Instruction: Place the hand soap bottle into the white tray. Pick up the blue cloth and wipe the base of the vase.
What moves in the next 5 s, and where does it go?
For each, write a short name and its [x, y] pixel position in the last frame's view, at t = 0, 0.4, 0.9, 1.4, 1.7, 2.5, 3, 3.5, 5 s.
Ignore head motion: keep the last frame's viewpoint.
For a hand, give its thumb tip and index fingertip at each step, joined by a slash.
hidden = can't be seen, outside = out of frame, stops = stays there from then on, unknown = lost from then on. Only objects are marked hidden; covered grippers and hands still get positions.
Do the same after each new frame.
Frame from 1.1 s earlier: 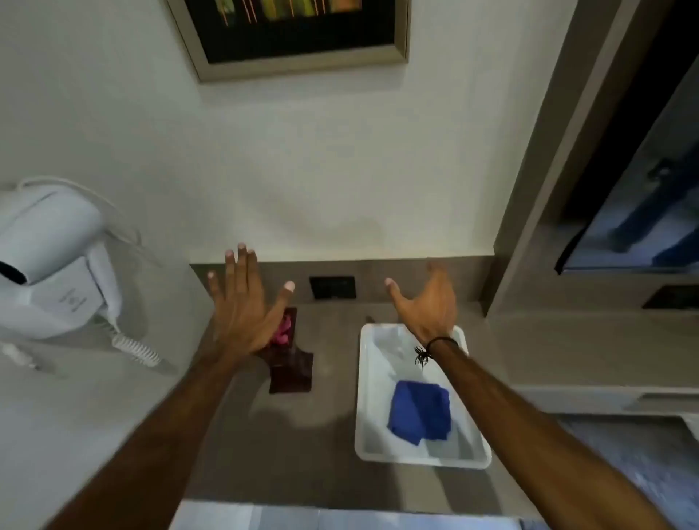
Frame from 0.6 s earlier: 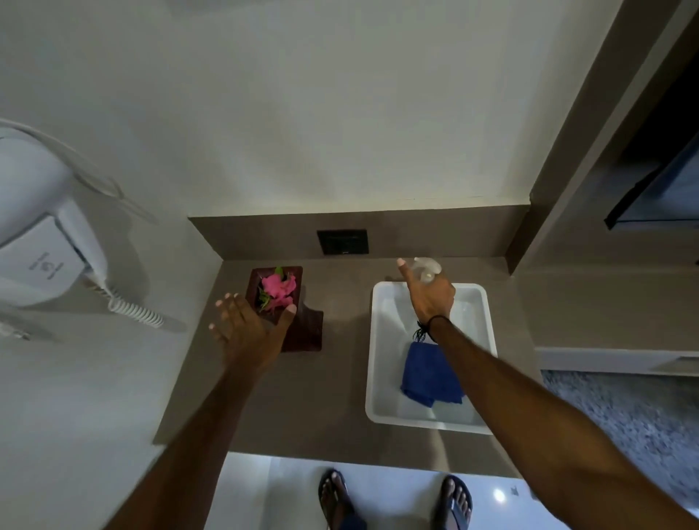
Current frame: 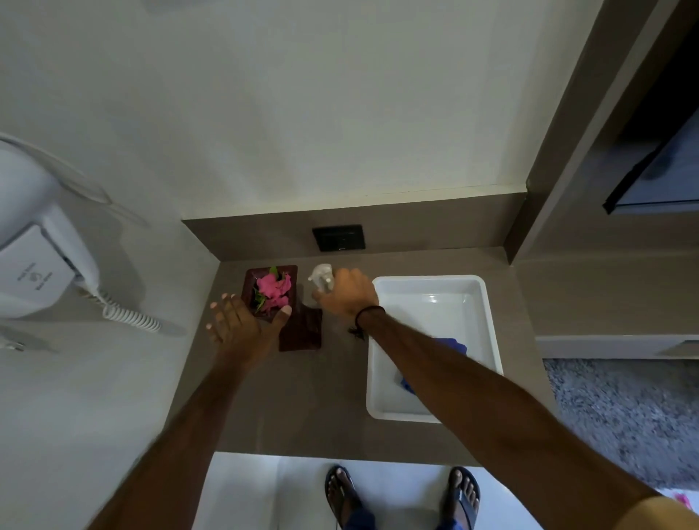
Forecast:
clear soap spray bottle: [322, 285] [401, 262] [425, 283] [421, 289] stops
blue cloth: [446, 352] [446, 352] [446, 352] [431, 380] [382, 323] [302, 310] [310, 305] [304, 319] [334, 310]
left hand: [286, 310]/[231, 295] [285, 308]/[231, 296] [288, 307]/[234, 297] [288, 310]/[232, 297] [288, 311]/[231, 298] [288, 310]/[229, 298] [290, 308]/[232, 298] [289, 309]/[232, 299] [293, 301]/[239, 280]
right hand: [315, 291]/[331, 288] [372, 263]/[385, 270] [407, 293]/[424, 280] [417, 365]/[433, 351] [381, 308]/[394, 303] [311, 327]/[309, 313] [319, 324]/[318, 303] [313, 329]/[311, 321] [356, 292]/[349, 295]

